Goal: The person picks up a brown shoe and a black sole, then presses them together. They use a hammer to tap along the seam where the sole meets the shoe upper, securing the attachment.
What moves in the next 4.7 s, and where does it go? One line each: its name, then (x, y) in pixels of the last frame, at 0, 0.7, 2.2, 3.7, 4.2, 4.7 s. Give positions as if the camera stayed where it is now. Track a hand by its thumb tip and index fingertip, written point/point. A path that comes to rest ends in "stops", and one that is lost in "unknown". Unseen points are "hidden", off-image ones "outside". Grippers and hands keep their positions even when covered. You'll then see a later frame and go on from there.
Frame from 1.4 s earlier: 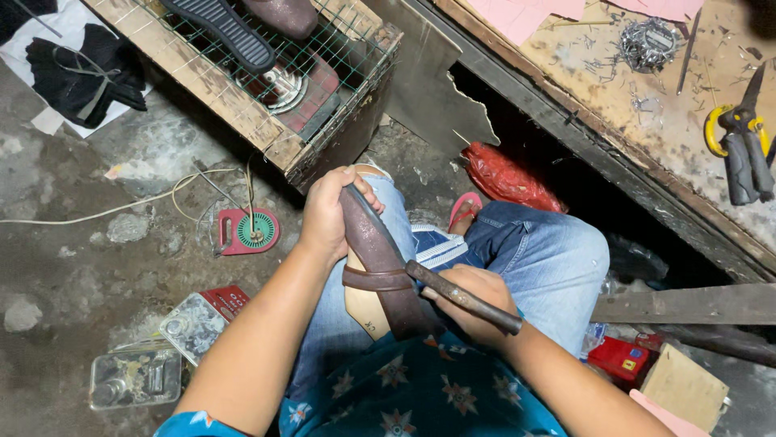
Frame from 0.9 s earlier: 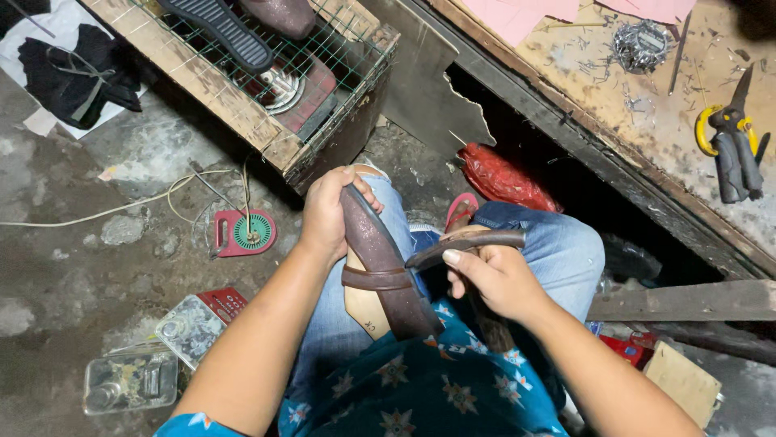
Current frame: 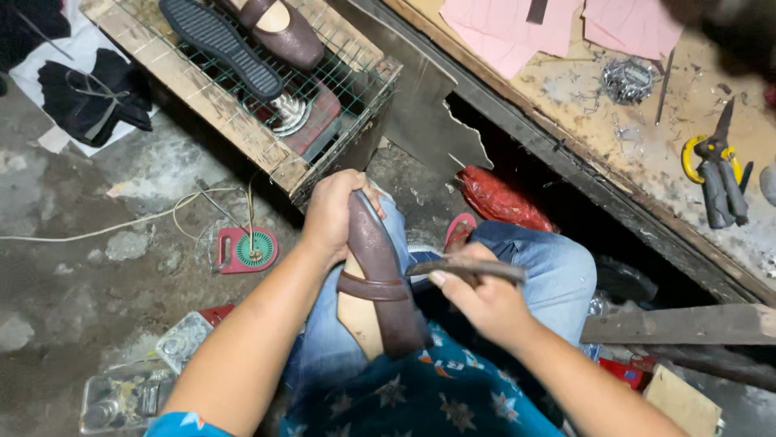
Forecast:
brown strap shoe on a wooden last with black sole: (377, 279) (366, 286) (383, 319) (365, 289) stops
rusty metal hammer tool: (467, 267) (450, 290) (504, 279) (434, 235) (416, 231) (426, 262)
left hand: (360, 174)/(370, 191) (369, 173)/(378, 192) (419, 220)/(419, 256) (368, 182)/(375, 196) (360, 177)/(368, 188) (360, 180)/(369, 190)
right hand: (435, 276)/(446, 273) (414, 291)/(437, 287) (447, 284)/(459, 262) (410, 245)/(407, 217) (388, 235)/(386, 211) (396, 256)/(395, 233)

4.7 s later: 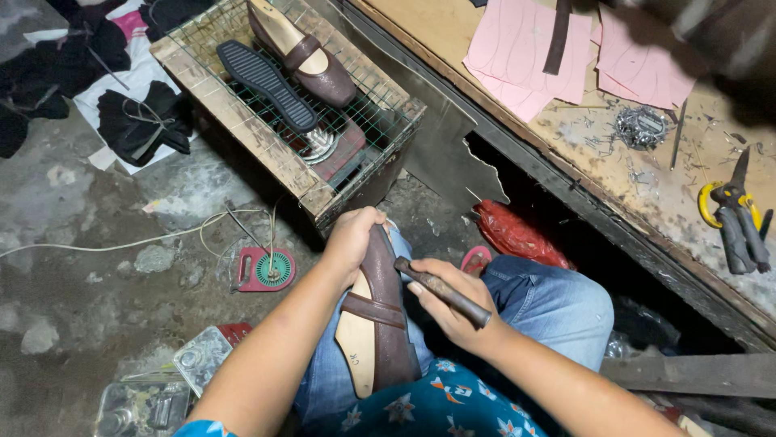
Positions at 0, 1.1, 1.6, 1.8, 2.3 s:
brown strap shoe on a wooden last with black sole: (377, 311) (378, 310) (385, 295) (405, 258) (416, 265)
rusty metal hammer tool: (443, 291) (416, 208) (494, 284) (519, 287) (523, 303)
left hand: (383, 210)/(390, 221) (365, 188)/(389, 219) (362, 167)/(397, 222) (399, 170)/(421, 225) (426, 197)/(434, 244)
right hand: (414, 285)/(414, 262) (376, 221)/(413, 181) (462, 286)/(462, 257) (481, 290)/(486, 249) (482, 312)/(479, 270)

